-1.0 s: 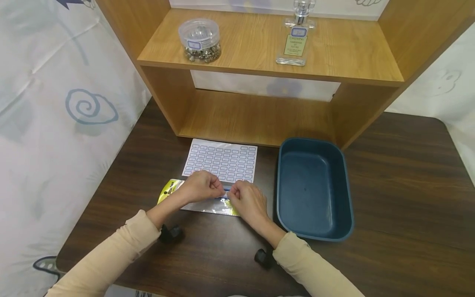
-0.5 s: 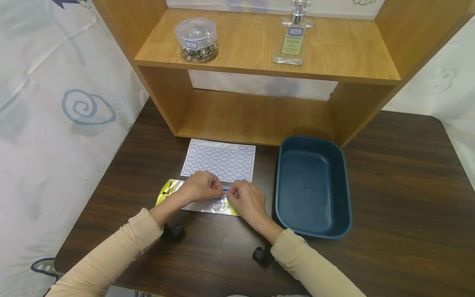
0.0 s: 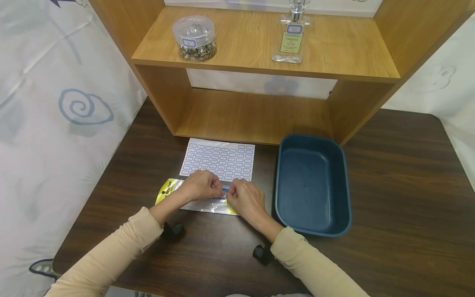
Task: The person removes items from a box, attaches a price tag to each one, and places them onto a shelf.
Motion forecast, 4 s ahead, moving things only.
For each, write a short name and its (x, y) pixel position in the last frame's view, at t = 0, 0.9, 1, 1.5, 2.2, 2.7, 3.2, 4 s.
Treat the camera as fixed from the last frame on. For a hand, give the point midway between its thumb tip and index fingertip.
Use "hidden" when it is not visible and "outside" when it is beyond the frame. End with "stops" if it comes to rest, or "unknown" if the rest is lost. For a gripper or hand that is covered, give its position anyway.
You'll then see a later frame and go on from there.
clear and yellow packet of paintbrushes: (201, 197) (201, 197) (201, 197) (201, 197) (204, 197) (204, 200) (208, 202) (223, 192)
left hand: (215, 194) (214, 189) (214, 189) (191, 155) (150, 92) stops
right hand: (224, 194) (227, 193) (227, 193) (231, 191) (231, 192) (230, 196) (232, 204) (249, 196)

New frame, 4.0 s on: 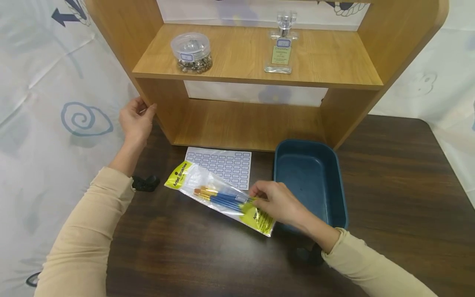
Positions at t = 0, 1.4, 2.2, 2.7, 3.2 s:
clear and yellow packet of paintbrushes: (220, 197) (236, 136) (230, 137) stops
right hand: (246, 200) (249, 134) (243, 134) (245, 128) unknown

